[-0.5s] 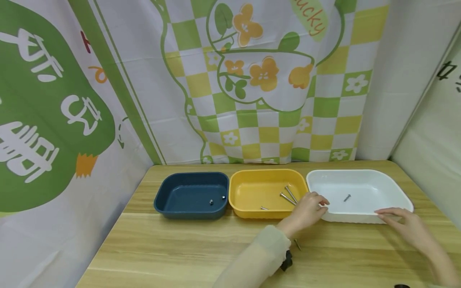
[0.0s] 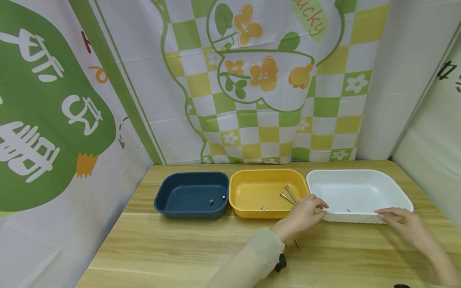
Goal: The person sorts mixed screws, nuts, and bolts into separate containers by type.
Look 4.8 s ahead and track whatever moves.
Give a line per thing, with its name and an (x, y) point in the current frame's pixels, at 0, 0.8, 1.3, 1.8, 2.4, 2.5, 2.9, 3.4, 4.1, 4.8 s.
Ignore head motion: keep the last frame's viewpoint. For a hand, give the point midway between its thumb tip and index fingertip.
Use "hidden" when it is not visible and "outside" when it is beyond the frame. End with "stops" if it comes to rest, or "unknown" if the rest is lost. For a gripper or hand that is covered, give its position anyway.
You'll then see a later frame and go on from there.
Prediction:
left hand: (328, 209) (321, 219) (315, 232) (306, 237) (300, 239) (300, 240) (299, 240) (300, 241) (300, 241) (305, 238)

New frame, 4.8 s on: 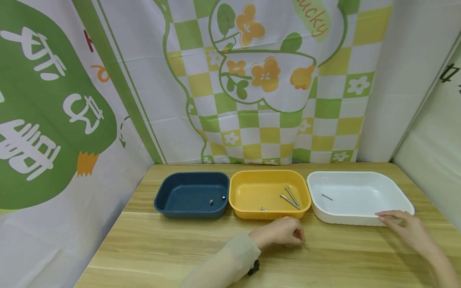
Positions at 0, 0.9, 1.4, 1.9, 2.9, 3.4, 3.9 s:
brass screw: (305, 243) (318, 229) (325, 220) (333, 213) (337, 211) (322, 190) (322, 190)
left hand: (305, 240) (317, 226) (323, 216) (330, 211) (336, 205) (333, 210) (327, 218)

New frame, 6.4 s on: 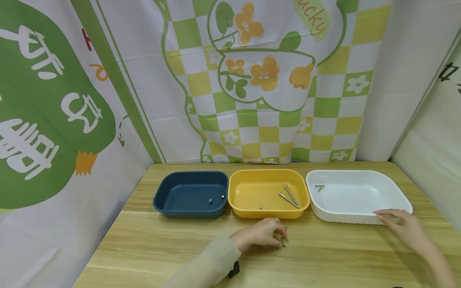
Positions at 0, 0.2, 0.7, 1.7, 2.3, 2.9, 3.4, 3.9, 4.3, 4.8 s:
short brass screw: (283, 243) (283, 243) (283, 243) (285, 243) (294, 239) (306, 230) (314, 224) (321, 218) (328, 213) (332, 208)
left hand: (287, 242) (287, 241) (286, 242) (287, 241) (296, 236) (306, 229) (315, 223) (322, 217) (327, 212) (333, 207)

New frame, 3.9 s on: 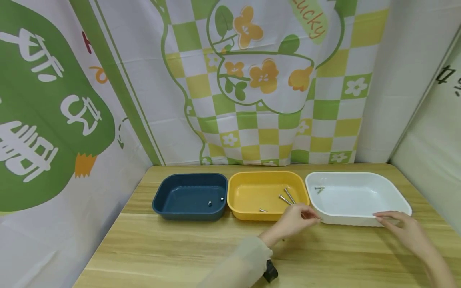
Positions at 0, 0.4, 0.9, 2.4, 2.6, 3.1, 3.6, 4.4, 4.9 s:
short brass screw: (321, 220) (327, 215) (332, 210) hidden (317, 203) stops
left hand: (322, 218) (326, 214) (332, 209) (324, 208) (322, 211) (319, 218) (311, 225) (299, 234) (293, 235)

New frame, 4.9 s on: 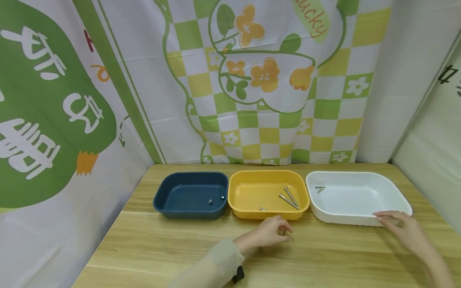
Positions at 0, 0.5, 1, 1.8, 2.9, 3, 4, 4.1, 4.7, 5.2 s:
long thin brass screw: (284, 233) (284, 233) (284, 233) (287, 234) (290, 236) (290, 235) (295, 233) (296, 232) (305, 225) (312, 219)
left hand: (293, 234) (291, 235) (291, 235) (291, 234) (289, 232) (289, 232) (292, 230) (293, 229) (301, 223) (308, 218)

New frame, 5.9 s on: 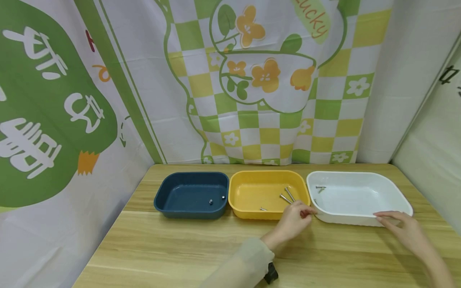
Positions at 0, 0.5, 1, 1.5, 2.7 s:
long thin brass screw: (321, 214) (327, 210) (332, 207) (333, 207) (331, 189)
left hand: (315, 214) (324, 210) (330, 206) (332, 206) unknown

